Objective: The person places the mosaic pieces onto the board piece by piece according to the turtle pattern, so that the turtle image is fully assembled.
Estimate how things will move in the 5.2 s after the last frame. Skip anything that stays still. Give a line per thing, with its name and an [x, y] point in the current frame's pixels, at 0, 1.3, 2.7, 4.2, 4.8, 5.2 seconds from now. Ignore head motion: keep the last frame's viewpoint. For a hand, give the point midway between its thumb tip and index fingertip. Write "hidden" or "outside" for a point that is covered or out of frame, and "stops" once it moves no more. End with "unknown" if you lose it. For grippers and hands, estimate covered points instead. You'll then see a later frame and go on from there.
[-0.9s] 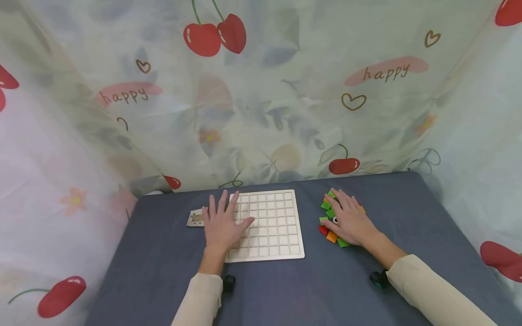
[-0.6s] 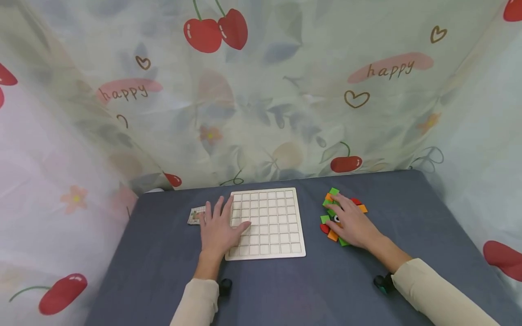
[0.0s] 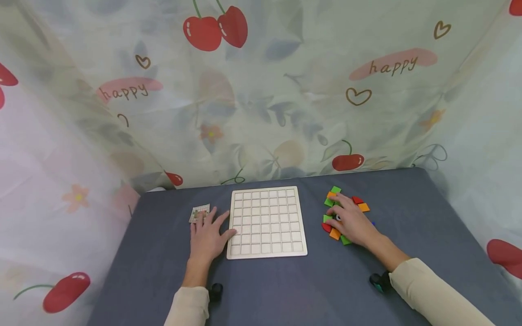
green square tile: [327, 218] [316, 214] [272, 206] [239, 209] stops
right hand: [325, 218] [314, 215] [270, 205] [239, 209] stops

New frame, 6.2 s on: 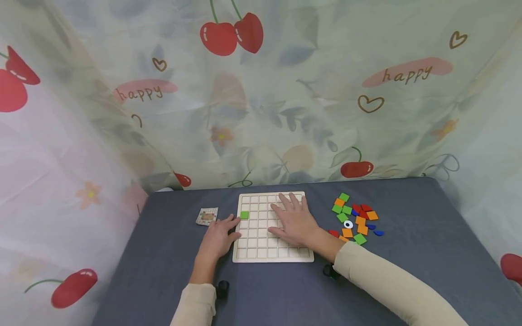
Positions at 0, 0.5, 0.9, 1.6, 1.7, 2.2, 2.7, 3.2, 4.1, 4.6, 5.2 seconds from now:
green square tile: [337, 209] [337, 209] [337, 209] [337, 209] [337, 209] [337, 209] [334, 211] [328, 208] [302, 206] [287, 205] [265, 209]
right hand: [270, 214] [288, 216] [306, 216] [331, 208] [333, 209] [334, 210] [332, 210] [326, 207] [300, 205] [285, 204] [264, 208]

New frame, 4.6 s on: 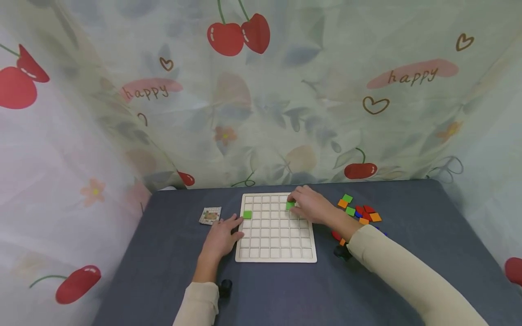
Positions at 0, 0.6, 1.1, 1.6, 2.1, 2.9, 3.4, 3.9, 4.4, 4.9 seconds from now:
green square tile: [290, 206] [268, 209] [256, 213] stops
right hand: [288, 204] [267, 208] [256, 212] [256, 213] [257, 213] [271, 208] [292, 209] [311, 207] [330, 204] [337, 201]

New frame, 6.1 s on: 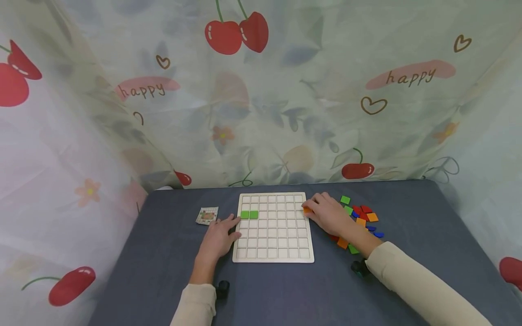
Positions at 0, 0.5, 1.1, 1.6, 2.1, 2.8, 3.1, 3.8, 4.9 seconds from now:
orange square tile: [308, 210] [287, 209] [264, 217] [255, 221] stops
right hand: [303, 209] [284, 209] [263, 217] [254, 219] [253, 220] [252, 218] [254, 220] [281, 221] [322, 227]

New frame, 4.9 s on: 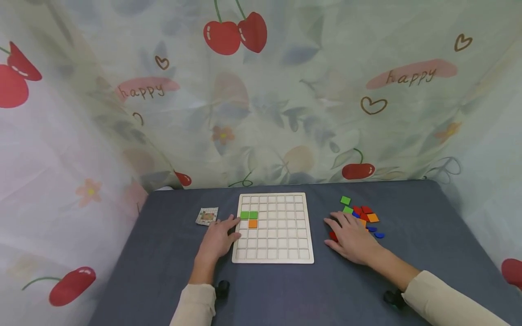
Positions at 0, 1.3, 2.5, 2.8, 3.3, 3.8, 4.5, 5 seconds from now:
red quarter-circle tile: [334, 235] hidden [278, 207] [267, 205] [255, 204] stops
right hand: [322, 228] [314, 225] [276, 205] [265, 202] [254, 200] [254, 205] [256, 202] [264, 208]

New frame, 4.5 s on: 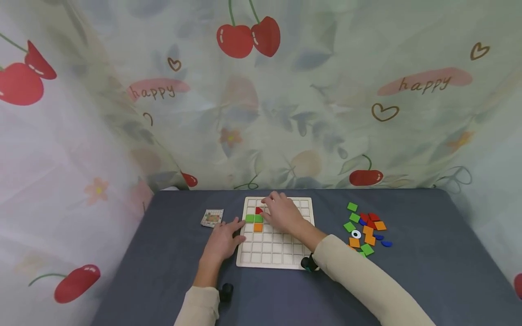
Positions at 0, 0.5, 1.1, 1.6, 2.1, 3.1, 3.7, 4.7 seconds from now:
white round eye tile: [356, 234] [356, 234] [356, 234] hidden hidden [356, 233] [348, 226] [311, 218]
right hand: [262, 206] [269, 212] [292, 220] [314, 221] [336, 218] [353, 232] [345, 226] [305, 217]

